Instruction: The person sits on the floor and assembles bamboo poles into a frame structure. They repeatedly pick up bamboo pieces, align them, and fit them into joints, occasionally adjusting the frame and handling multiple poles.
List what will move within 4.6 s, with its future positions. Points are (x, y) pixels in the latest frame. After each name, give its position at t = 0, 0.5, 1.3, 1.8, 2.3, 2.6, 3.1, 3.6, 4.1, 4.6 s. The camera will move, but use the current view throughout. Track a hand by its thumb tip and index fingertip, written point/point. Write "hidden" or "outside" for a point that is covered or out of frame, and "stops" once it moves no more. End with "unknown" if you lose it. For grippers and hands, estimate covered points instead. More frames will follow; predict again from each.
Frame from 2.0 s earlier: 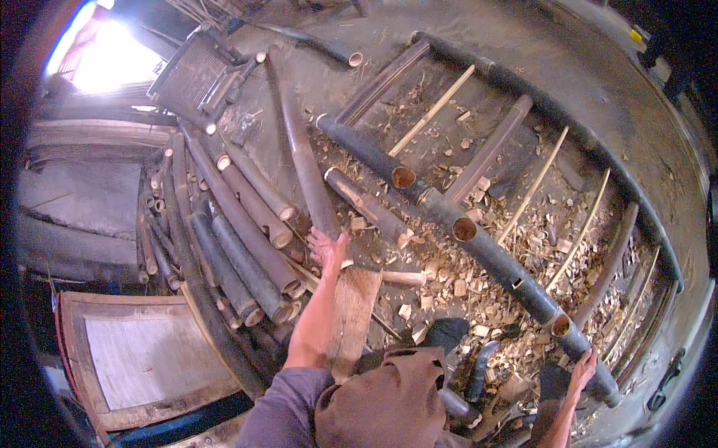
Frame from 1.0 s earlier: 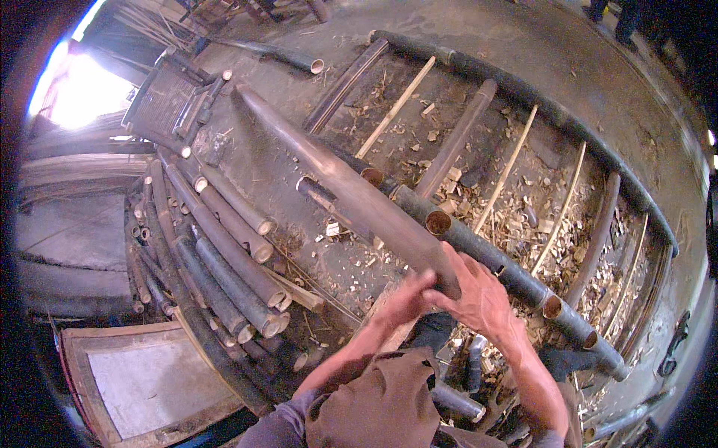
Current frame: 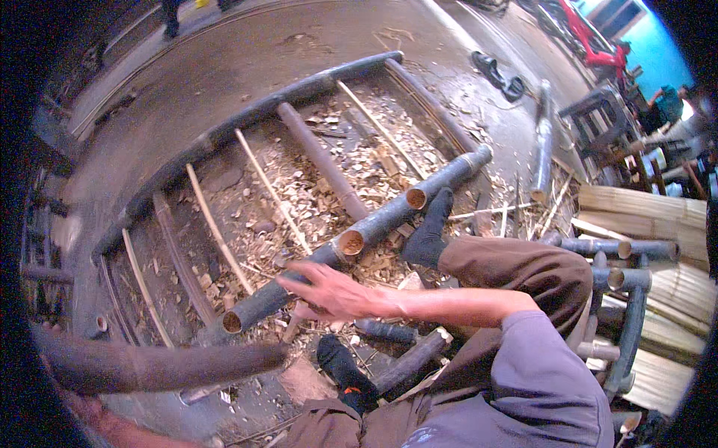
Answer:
long brown bamboo pole: (95, 365) (290, 152) (309, 225) (317, 237) (228, 280) (217, 285) (285, 256) (292, 242) (291, 270) (261, 298)
left hand: (72, 354)/(67, 325) (246, 283)/(213, 233) (249, 292)/(231, 260) (262, 295)/(243, 263) (286, 272)/(264, 239) (275, 277)/(255, 246) (221, 326)/(198, 298) (210, 327)/(191, 296) (220, 345)/(192, 324) (231, 341)/(209, 322)
right hand: (300, 313)/(281, 277) (351, 100)/(310, 105) (311, 216)/(317, 197) (336, 246)/(332, 210) (371, 220)/(351, 188) (371, 222)/(344, 190) (311, 262)/(303, 227) (287, 246)/(298, 229) (304, 272)/(302, 246) (330, 266)/(319, 235)

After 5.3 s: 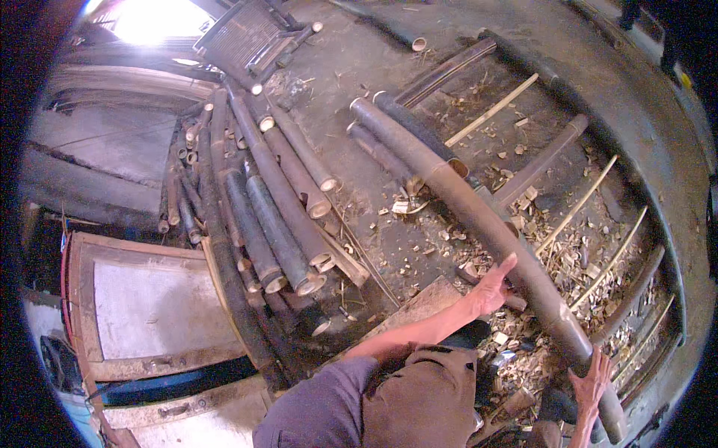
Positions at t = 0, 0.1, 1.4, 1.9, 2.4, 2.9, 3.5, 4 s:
long brown bamboo pole: (494, 233) (492, 237) (376, 191) (288, 180) stops
long dark gray bamboo pole: (222, 269) (222, 269) (222, 269) (222, 269) (216, 270) (160, 312) (310, 295) outside
left hand: (511, 258)/(519, 259) (514, 256)/(522, 259) (393, 213)/(414, 219) (303, 248)/(278, 235) (272, 312)/(240, 304) (236, 241)/(260, 234) (385, 259)/(418, 246) (321, 217)/(340, 205)
right hand: (572, 376)/(600, 345) (568, 379)/(596, 349) (462, 306)/(478, 274) (414, 278)/(418, 264) (554, 322)/(555, 314) (612, 305)/(615, 291) (537, 337)/(548, 291) (567, 399)/(606, 372)

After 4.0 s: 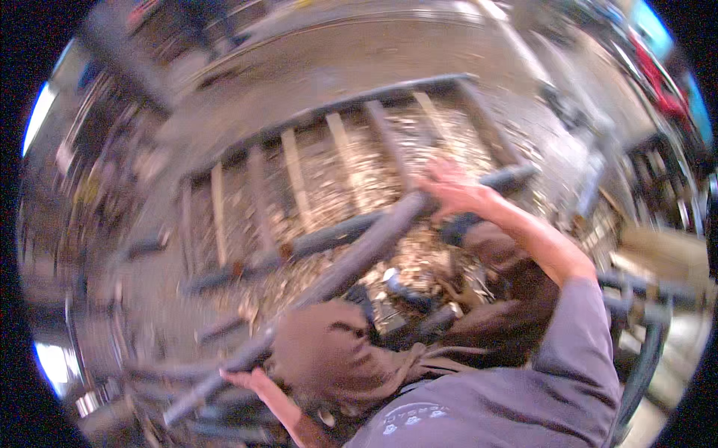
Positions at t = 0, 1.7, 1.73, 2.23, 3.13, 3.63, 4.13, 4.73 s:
long dark gray bamboo pole: (309, 300) (446, 166) (447, 165) (458, 162) (460, 163) (454, 164) (419, 169) (352, 200)
left hand: (223, 367)/(225, 352) (316, 233)/(314, 202) (315, 234)/(313, 202) (306, 234)/(304, 204) (307, 232)/(306, 203) (307, 233)/(306, 204) (314, 235)/(311, 204) (328, 232)/(320, 202)
right hand: (438, 217)/(416, 177) (537, 144)/(536, 155) (538, 143)/(536, 155) (530, 149)/(528, 154) (532, 146)/(530, 164) (531, 149)/(529, 162) (538, 155)/(535, 160) (506, 140)/(506, 128)

